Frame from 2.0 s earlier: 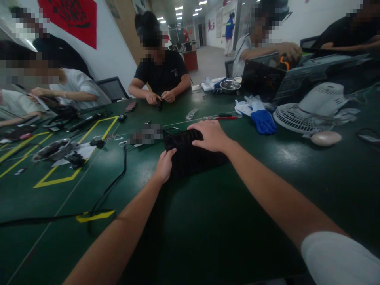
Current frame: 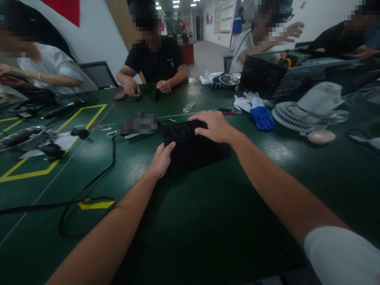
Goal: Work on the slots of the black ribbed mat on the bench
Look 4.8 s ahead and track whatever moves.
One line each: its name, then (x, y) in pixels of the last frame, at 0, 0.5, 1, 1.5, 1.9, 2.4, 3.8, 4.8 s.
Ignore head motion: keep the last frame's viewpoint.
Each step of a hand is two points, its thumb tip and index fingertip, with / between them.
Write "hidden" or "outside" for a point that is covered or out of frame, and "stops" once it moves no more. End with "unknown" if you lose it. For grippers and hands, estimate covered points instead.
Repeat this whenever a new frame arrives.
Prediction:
black ribbed plastic base plate: (194, 146) (194, 146) (194, 147) (194, 145) (194, 146) (195, 145) (194, 146) (221, 129)
left hand: (176, 142)/(177, 141) (176, 142)/(177, 142) (176, 142)/(177, 141) (176, 142)/(178, 142) (176, 142)/(177, 142) (175, 142)/(177, 142) (176, 142)/(179, 142) (181, 144)/(192, 150)
right hand: (196, 131)/(187, 122) (197, 132)/(187, 122) (197, 132)/(187, 121) (198, 134)/(188, 121) (197, 135)/(188, 122) (196, 135)/(188, 122) (198, 132)/(188, 122) (207, 154)/(202, 132)

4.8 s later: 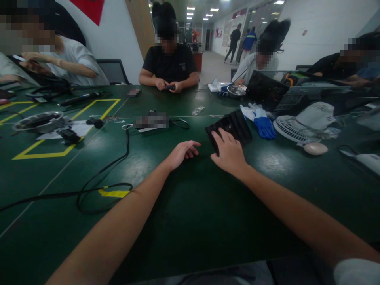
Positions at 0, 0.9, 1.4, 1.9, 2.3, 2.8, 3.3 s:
black ribbed plastic base plate: (229, 131) (257, 120) (280, 121) (290, 119) (218, 117) (192, 150) (191, 151)
left hand: (193, 140)/(200, 147) (191, 141)/(197, 150) (192, 142)/(197, 151) (193, 142)/(197, 150) (184, 132)/(195, 137) (174, 138)/(181, 136) (173, 138)/(180, 135)
right hand: (214, 152)/(211, 132) (262, 134)/(263, 133) (278, 128)/(281, 127) (279, 127)/(280, 126) (232, 144)/(226, 132) (223, 154)/(222, 134) (246, 131)/(248, 124)

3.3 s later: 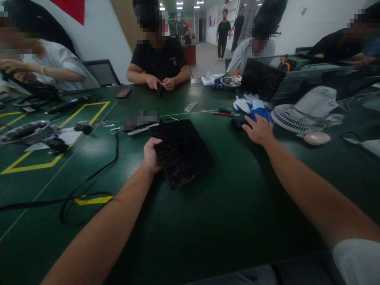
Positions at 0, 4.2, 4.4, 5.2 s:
black ribbed plastic base plate: (183, 152) (183, 149) (184, 146) (189, 139)
small black hinge bracket: (239, 123) (188, 186) stops
left hand: (161, 140)/(169, 136) (155, 132)/(170, 133) (149, 128)/(170, 130) (168, 134)/(171, 135)
right hand: (242, 125)/(244, 117) (191, 143)/(192, 147) unknown

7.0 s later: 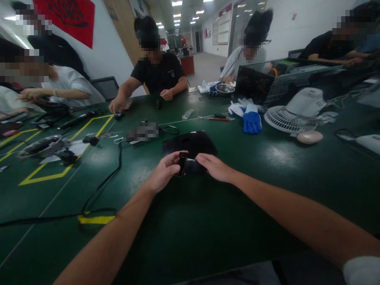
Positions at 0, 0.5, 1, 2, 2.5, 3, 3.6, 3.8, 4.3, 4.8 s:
black ribbed plastic base plate: (191, 145) (191, 145) (191, 145) (191, 145) (187, 149) (186, 146) (186, 146) (187, 147) (189, 150) (190, 153)
small black hinge bracket: (190, 165) (167, 168) (138, 153) (174, 169) (214, 128) (210, 134) (216, 131) (213, 131) (193, 117) (176, 129)
left hand: (184, 167)/(187, 154) (176, 161)/(179, 158) (141, 145)/(145, 142) (183, 155)/(182, 150) (160, 141)/(158, 143) (171, 140)/(167, 139) (179, 151)/(166, 139) (180, 152)/(167, 142) (178, 154)/(169, 142) (174, 149)/(169, 143)
right hand: (193, 158)/(196, 169) (200, 168)/(197, 170) (164, 182)/(166, 181) (181, 180)/(183, 173) (207, 136)/(207, 133) (205, 139)/(205, 136) (212, 135)/(212, 131) (212, 135)/(212, 132) (199, 127)/(206, 115) (190, 133)/(187, 120)

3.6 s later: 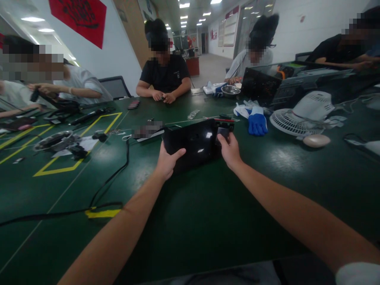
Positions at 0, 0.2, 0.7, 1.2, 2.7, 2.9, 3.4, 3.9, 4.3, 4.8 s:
black ribbed plastic base plate: (192, 145) (193, 147) (195, 149) (195, 152) (196, 155) (196, 155) (196, 155) (196, 156) (195, 159) (195, 159)
small black hinge bracket: (224, 131) (224, 130) (216, 114) (198, 127) (196, 138) (197, 138) (197, 139) (197, 140) (195, 142) (193, 143)
left hand: (186, 150)/(173, 138) (186, 151)/(174, 140) (184, 152)/(175, 140) (180, 147)/(175, 142) (180, 149)/(178, 144) (180, 149)/(178, 144) (181, 150)/(178, 146) (180, 151)/(177, 146) (179, 154)/(173, 153) (174, 153)/(168, 152)
right hand: (218, 135)/(217, 132) (218, 135)/(217, 132) (206, 126)/(213, 116) (197, 132)/(194, 119) (199, 143)/(192, 136) (200, 144)/(193, 138) (200, 144)/(193, 137) (200, 144)/(193, 137) (200, 143)/(190, 139) (199, 145)/(188, 141)

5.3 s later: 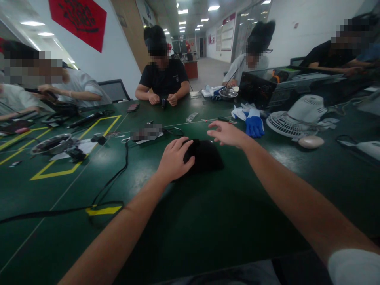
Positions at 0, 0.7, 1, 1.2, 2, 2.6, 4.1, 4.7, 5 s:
black ribbed plastic base plate: (199, 157) (202, 155) (200, 149) (203, 140) (191, 145) (187, 160) (170, 144) (189, 154) (195, 159)
small black hinge bracket: (191, 148) (190, 147) (185, 144) (184, 138) hidden hidden hidden hidden hidden
left hand: (192, 157)/(194, 142) (191, 159)/(189, 138) (186, 155)/(179, 133) (185, 152)/(175, 130) (186, 151)/(187, 146) (170, 150)/(175, 154) (150, 147)/(155, 145) (167, 152)/(169, 153) (172, 160)/(170, 159)
right hand: (206, 135)/(207, 130) (212, 148)/(214, 149) (207, 144)/(206, 136) (211, 127)/(204, 123) (190, 171)/(182, 148) (188, 183)/(175, 170) (154, 187)/(158, 182) (191, 191)/(192, 195) (190, 179)/(188, 184)

